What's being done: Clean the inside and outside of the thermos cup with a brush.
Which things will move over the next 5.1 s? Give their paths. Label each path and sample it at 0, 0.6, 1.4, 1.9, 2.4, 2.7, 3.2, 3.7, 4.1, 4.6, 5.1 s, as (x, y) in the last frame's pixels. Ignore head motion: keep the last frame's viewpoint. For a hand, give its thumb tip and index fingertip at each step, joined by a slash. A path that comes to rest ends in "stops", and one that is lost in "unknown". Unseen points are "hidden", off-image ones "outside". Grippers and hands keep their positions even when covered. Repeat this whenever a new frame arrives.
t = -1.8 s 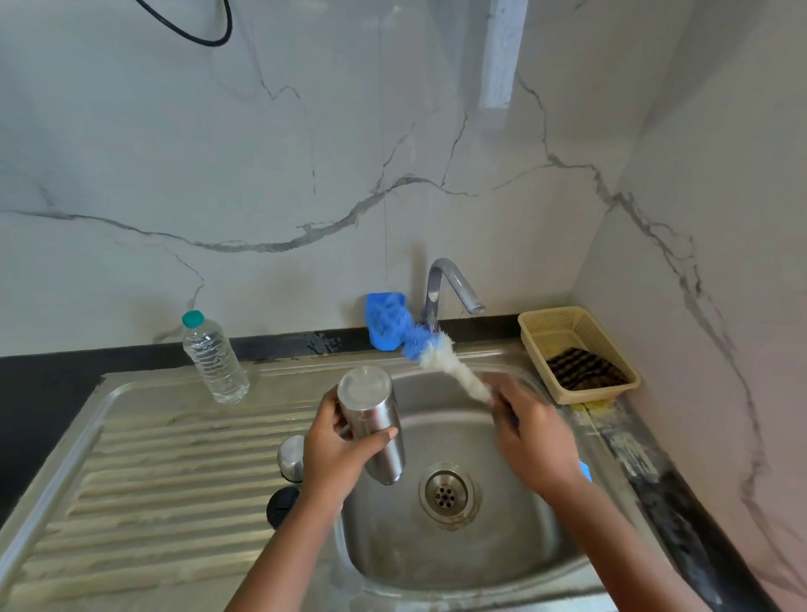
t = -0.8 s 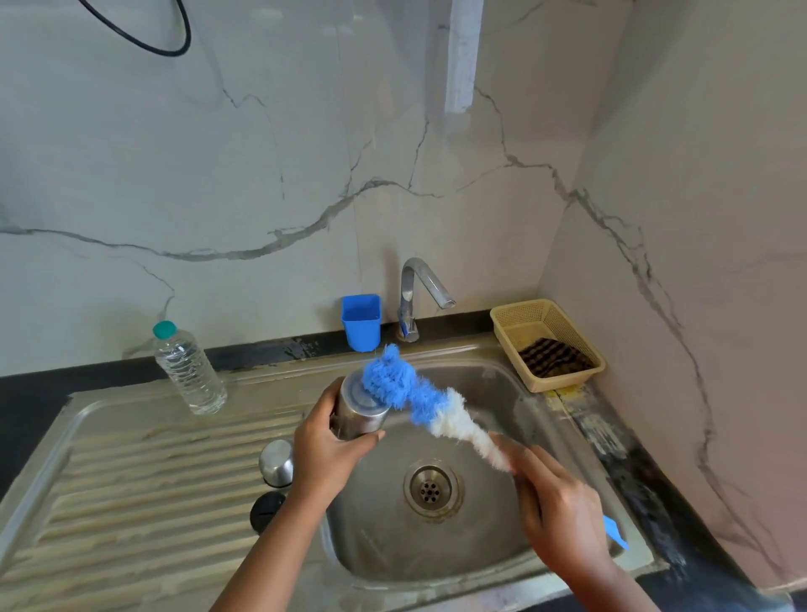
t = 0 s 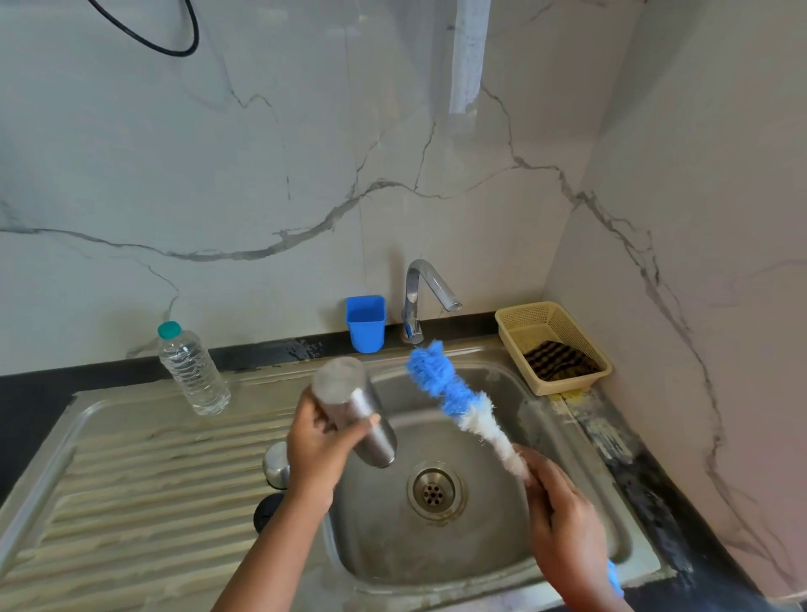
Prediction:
stainless steel thermos body: (357, 410) (294, 395) (303, 394) (315, 381) (335, 394) (382, 413) (355, 403) (351, 436) (340, 409) (214, 423) (189, 453)
blue and white bottle brush: (490, 432) (476, 462) (476, 471) (474, 479) (492, 485) (485, 479) (470, 457) (403, 463) (381, 397) (246, 370) (265, 367)
left hand: (379, 424)/(338, 382) (258, 383)/(259, 391) (269, 383)/(267, 387) (268, 375)/(272, 371) (362, 412)/(314, 370) (405, 430)/(369, 375) (341, 401)/(310, 375) (298, 430)/(304, 428) (290, 431)/(237, 444) (236, 438)/(196, 405) (212, 466)/(166, 449)
right hand: (524, 479)/(509, 451) (518, 500)/(497, 473) (529, 506)/(501, 476) (500, 507)/(490, 480) (520, 540)/(513, 514) (514, 528)/(510, 494) (456, 492)/(454, 481) (384, 464)/(392, 464) (355, 401)/(364, 383) (179, 428)/(217, 381) (235, 422)/(235, 391)

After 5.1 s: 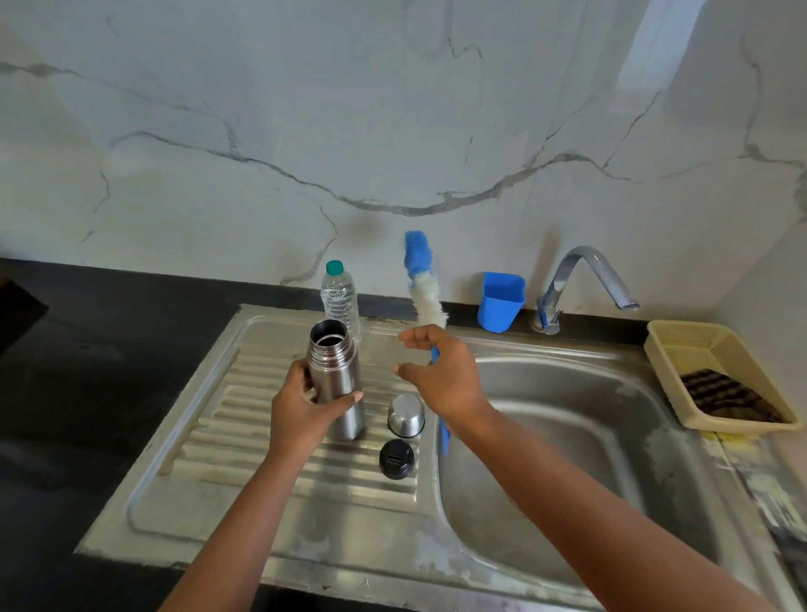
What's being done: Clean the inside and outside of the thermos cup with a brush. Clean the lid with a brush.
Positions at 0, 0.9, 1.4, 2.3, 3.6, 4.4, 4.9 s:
blue and white bottle brush: (431, 323) (470, 357) (493, 394) (589, 290) (575, 316) (585, 404) (597, 460)
black thermos stopper lid: (397, 458) (397, 458) (405, 458) (460, 406) (464, 416) (469, 401) (479, 389)
left hand: (360, 399)/(325, 373) (358, 405)/(301, 360) (428, 465)/(405, 414) (458, 387)/(458, 399) (463, 405)/(463, 409) (476, 397)/(463, 385) (482, 387)/(477, 374)
right hand: (396, 366)/(401, 338) (433, 396)/(442, 373) (491, 429)/(477, 415) (611, 315)/(594, 282) (586, 341)/(579, 301) (614, 441)/(600, 406) (639, 504)/(621, 463)

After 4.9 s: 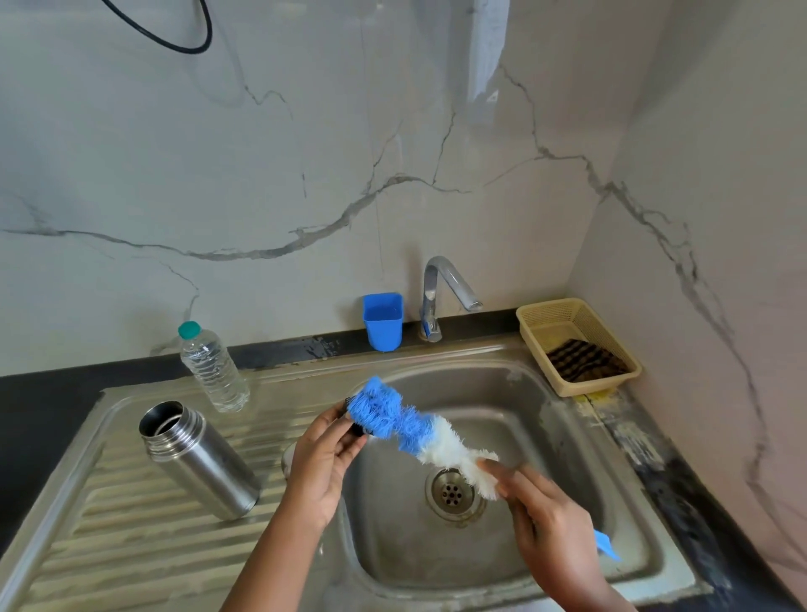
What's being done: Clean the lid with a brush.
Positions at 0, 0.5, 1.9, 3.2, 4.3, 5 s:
blue and white bottle brush: (464, 461) (475, 464) (489, 477) (485, 475) (485, 482) (485, 507)
black thermos stopper lid: (357, 419) (358, 415) (374, 410) (371, 409) (364, 410) (382, 400)
left hand: (355, 417)/(354, 404) (351, 420)/(355, 398) (363, 410)/(360, 392) (374, 401)/(356, 392) (363, 417)/(353, 400) (371, 406)/(373, 391)
right hand: (506, 491)/(481, 458) (525, 492)/(495, 463) (533, 516)/(506, 483) (527, 517)/(500, 480) (531, 521)/(501, 489) (513, 553)/(495, 516)

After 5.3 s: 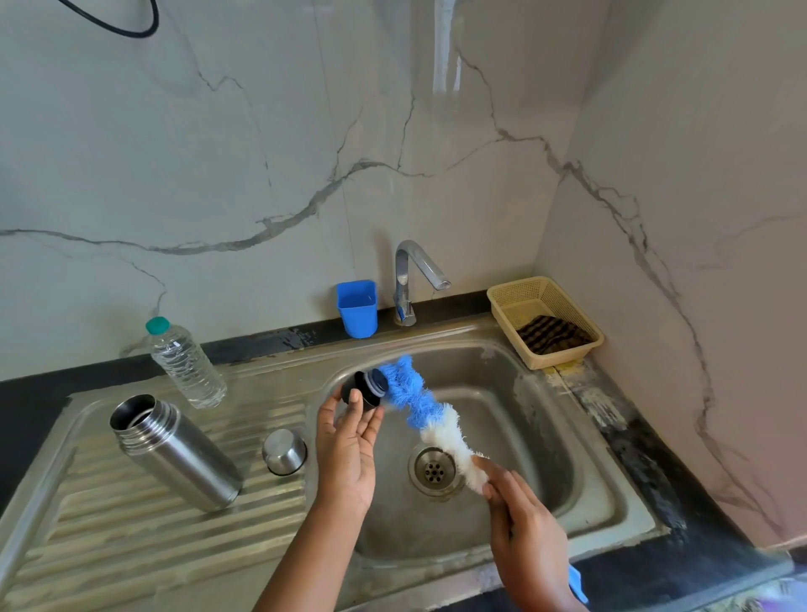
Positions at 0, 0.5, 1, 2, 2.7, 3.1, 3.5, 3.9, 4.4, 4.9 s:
blue and white bottle brush: (462, 457) (465, 468) (472, 464) (464, 444) (460, 449) (458, 459) (468, 428) (453, 449) (463, 442) (459, 429)
black thermos stopper lid: (364, 387) (355, 393) (361, 398) (353, 382) (354, 371) (352, 378) (359, 383) (340, 388) (363, 382) (365, 386)
left hand: (358, 395)/(353, 384) (362, 401)/(342, 387) (373, 405)/(353, 389) (362, 389)/(345, 374) (367, 378)/(344, 360) (365, 390)/(341, 368) (358, 402)/(344, 368) (351, 394)/(328, 373) (371, 405)/(349, 370) (374, 405)/(358, 368)
right hand: (484, 491)/(470, 458) (508, 510)/(476, 478) (521, 503)/(487, 471) (514, 484)/(478, 450) (502, 491)/(471, 457) (498, 505)/(466, 468) (510, 477)/(481, 436) (505, 493)/(468, 453) (502, 496)/(472, 450) (496, 482)/(470, 437)

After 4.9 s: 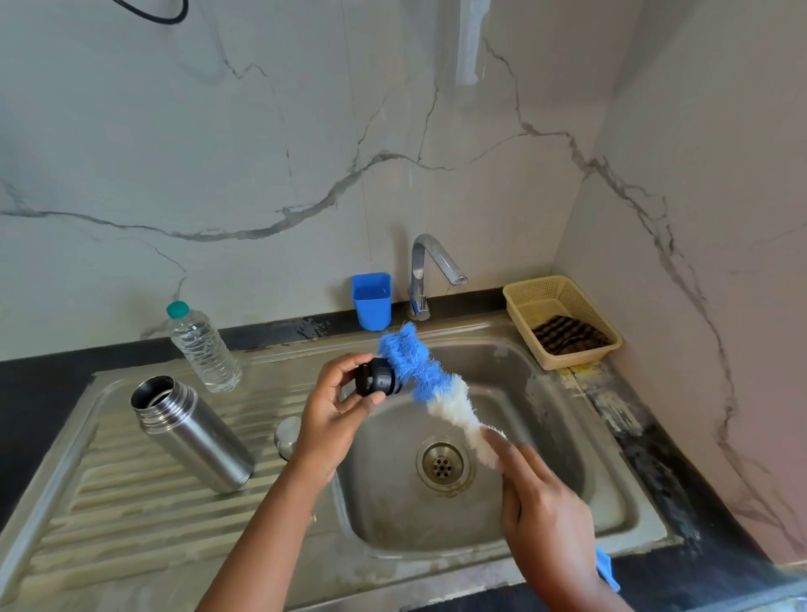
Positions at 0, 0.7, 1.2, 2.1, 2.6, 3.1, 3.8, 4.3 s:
blue and white bottle brush: (470, 425) (459, 435) (460, 390) (420, 288) (423, 316) (442, 419) (467, 421) (475, 416)
black thermos stopper lid: (377, 377) (371, 361) (365, 395) (361, 408) (358, 413) (344, 397) (352, 390) (357, 386)
left hand: (385, 397)/(371, 359) (361, 365)/(363, 355) (368, 395)/(352, 382) (377, 406)/(351, 397) (369, 416)/(347, 406) (349, 392)/(335, 387) (371, 411)/(349, 370) (372, 408)/(346, 365)
right hand: (505, 480)/(481, 434) (483, 479)/(463, 443) (488, 426)/(464, 386) (430, 303)/(419, 280) (443, 344)/(423, 309) (472, 429)/(456, 416) (499, 437)/(482, 415) (505, 435)/(489, 413)

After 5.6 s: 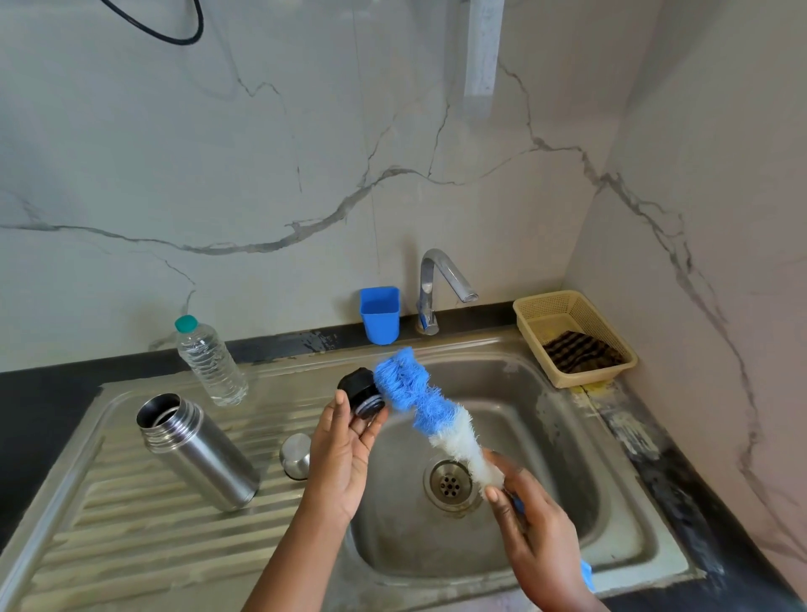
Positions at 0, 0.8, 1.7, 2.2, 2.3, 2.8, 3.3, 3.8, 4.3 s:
blue and white bottle brush: (470, 454) (472, 449) (466, 468) (488, 463) (495, 460) (510, 469) (511, 472) (507, 486) (498, 498)
black thermos stopper lid: (363, 392) (374, 397) (364, 405) (388, 414) (395, 419) (395, 413) (390, 412) (396, 447) (312, 465)
left hand: (342, 395)/(361, 386) (372, 397)/(371, 386) (368, 404)/(368, 387) (400, 429)/(385, 397) (415, 438)/(388, 396) (414, 445)/(392, 395) (413, 444)/(386, 396) (425, 469)/(397, 436) (336, 473)/(309, 453)
right hand: (485, 491)/(483, 460) (486, 481)/(484, 449) (482, 500)/(476, 465) (503, 500)/(499, 462) (511, 492)/(507, 455) (530, 502)/(521, 467) (534, 505)/(526, 472) (516, 507)/(513, 483) (512, 525)/(509, 503)

